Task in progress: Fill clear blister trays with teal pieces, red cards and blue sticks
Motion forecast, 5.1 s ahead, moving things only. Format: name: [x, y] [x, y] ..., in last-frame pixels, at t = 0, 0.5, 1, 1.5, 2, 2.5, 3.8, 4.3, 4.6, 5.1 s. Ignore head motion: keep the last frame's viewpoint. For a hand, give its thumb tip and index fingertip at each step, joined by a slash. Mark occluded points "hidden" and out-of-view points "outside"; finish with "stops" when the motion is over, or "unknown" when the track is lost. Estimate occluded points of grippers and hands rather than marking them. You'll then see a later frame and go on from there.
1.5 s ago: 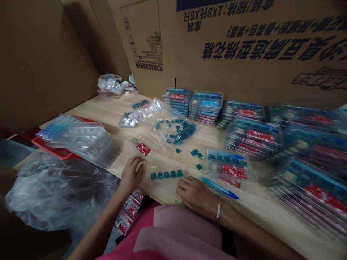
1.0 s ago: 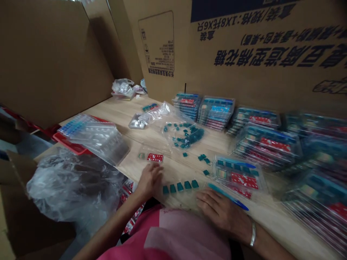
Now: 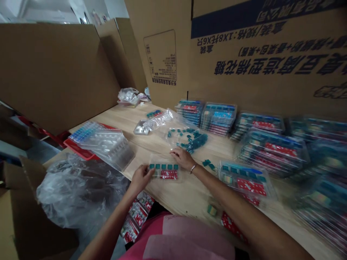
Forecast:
clear blister tray with red card: [165, 170] [159, 178] [159, 179] [159, 178] [165, 178] [165, 178] [193, 158] [188, 162] [179, 161] [177, 165]
clear insert strip for teal pieces: [164, 167] [156, 176] [159, 177] [159, 177] [166, 187] [164, 178] [190, 153] [186, 152] [176, 153] [200, 176]
left hand: [154, 168]/[152, 171] [150, 174]/[153, 165] [145, 170]/[145, 160] [140, 171]/[143, 169] [156, 172]/[156, 164] [159, 175]/[159, 170] [178, 160]/[174, 144] [168, 169]/[158, 140] [162, 171]/[149, 137] [157, 176]/[144, 140]
right hand: [172, 154]/[170, 155] [167, 163]/[165, 163] [165, 196]/[162, 167] [170, 190]/[161, 167] [166, 173]/[167, 156] [182, 177]/[184, 173] [206, 177]/[197, 159] [200, 194]/[187, 155] [192, 192]/[179, 154] [195, 195]/[176, 160]

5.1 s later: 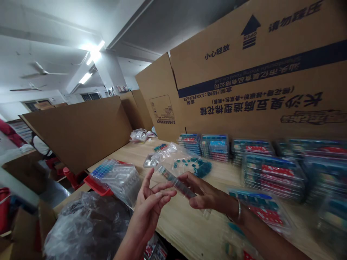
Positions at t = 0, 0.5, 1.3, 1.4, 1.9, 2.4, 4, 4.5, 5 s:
clear blister tray with red card: [178, 183] [232, 237] outside outside outside [260, 203] [257, 196] stops
clear insert strip for teal pieces: [202, 198] [227, 221] outside outside outside [255, 190] [261, 192] stops
left hand: [164, 190]/[154, 168] [202, 212]/[201, 206] [230, 244]/[237, 229] [235, 237]/[237, 221] [255, 218]/[255, 197] [216, 214]/[215, 210] [157, 160]/[154, 159] [157, 156]/[153, 157] [157, 156]/[152, 155]
right hand: [191, 204]/[179, 183] outside/[231, 224] outside outside outside [267, 230]/[257, 199] [221, 228]/[212, 222] [221, 182]/[223, 187] [217, 191]/[211, 192]

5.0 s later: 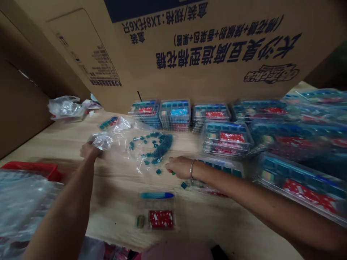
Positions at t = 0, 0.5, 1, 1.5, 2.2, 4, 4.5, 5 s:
clear plastic bag of teal pieces: [146, 145] [146, 145] [143, 147] [147, 147] [145, 139] [141, 151] [139, 152] [137, 153]
left hand: [101, 143]/[93, 143] [101, 143]/[95, 144] [136, 166]/[137, 165] [152, 168]/[157, 168] [134, 140]/[135, 136] [125, 147]/[127, 150] [123, 151]/[125, 153] [121, 151]/[123, 152]
right hand: [177, 173]/[171, 175] [181, 171]/[175, 172] [159, 151]/[154, 149] [172, 180]/[169, 182] [157, 138]/[155, 141] [132, 148]/[131, 149] unknown

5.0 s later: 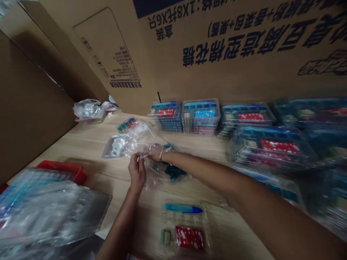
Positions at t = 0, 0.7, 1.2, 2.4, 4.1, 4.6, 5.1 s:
clear insert strip for teal pieces: hidden hidden hidden hidden hidden [149, 199] [143, 214]
left hand: [142, 156]/[143, 157] [159, 161]/[158, 160] [159, 159]/[159, 159] [174, 189]/[184, 186] unknown
right hand: [147, 150]/[147, 154] [197, 205]/[194, 205] [191, 190]/[186, 185] [191, 190]/[184, 179] [188, 228]/[180, 218] [184, 183]/[179, 182] [183, 193]/[181, 197]

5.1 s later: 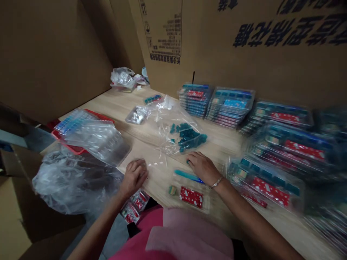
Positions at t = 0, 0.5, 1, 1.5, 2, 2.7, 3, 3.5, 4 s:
small teal square piece: hidden hidden hidden [164, 176] [159, 173] [158, 168] stops
small teal square piece: hidden hidden hidden hidden hidden [196, 160] [164, 179] [152, 170] [151, 168]
left hand: [146, 174]/[146, 173] [147, 174]/[146, 172] [147, 173]/[147, 171] [163, 179]/[164, 174] [154, 177]/[155, 172] [152, 173]/[151, 169] [164, 181]/[163, 182] [145, 173]/[144, 170] [149, 173]/[147, 166]
right hand: [189, 162]/[187, 164] [161, 166]/[161, 168] [177, 159]/[176, 160] [168, 172]/[167, 172] [162, 175]/[162, 177] [196, 162]/[192, 161] [167, 183]/[163, 179] [150, 171]/[150, 172] [205, 162]/[200, 162]

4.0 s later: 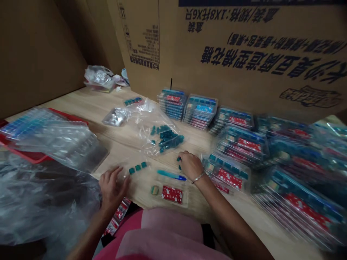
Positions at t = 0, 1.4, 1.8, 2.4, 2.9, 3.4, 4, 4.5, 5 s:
clear insert strip for teal pieces: [132, 170] [128, 175] [125, 176] [135, 170] [121, 175] [132, 171] [138, 172] [142, 170] [158, 170]
small teal square piece: [144, 165] [145, 166] [145, 166] [145, 166] [145, 166] [145, 166] [145, 166] [154, 164] [173, 167]
small teal square piece: [138, 168] [139, 169] [139, 169] [139, 169] hidden hidden hidden [148, 167] [165, 169]
small teal square piece: [132, 170] [133, 172] [133, 172] [133, 172] hidden hidden hidden [142, 170] [157, 170]
small teal square piece: [179, 159] [131, 189] [125, 181] [128, 173] hidden hidden hidden [136, 174] [150, 172]
small teal square piece: [180, 168] [180, 168] [180, 168] [168, 170] [126, 179] [127, 174] [130, 177] [130, 177] [142, 174]
left hand: [129, 176]/[127, 169] [130, 186]/[128, 181] [121, 182]/[120, 173] [143, 181]/[143, 179] [119, 182]/[118, 174] [121, 180]/[123, 173] [127, 180]/[129, 173] [124, 180]/[122, 170] [136, 173]/[133, 161]
right hand: [183, 160]/[178, 160] [134, 190]/[137, 189] [126, 181]/[125, 179] [172, 172]/[168, 172] [130, 181]/[126, 183] [127, 177]/[125, 177] [134, 177]/[131, 180] [158, 160]/[156, 159] [173, 162]/[171, 158]

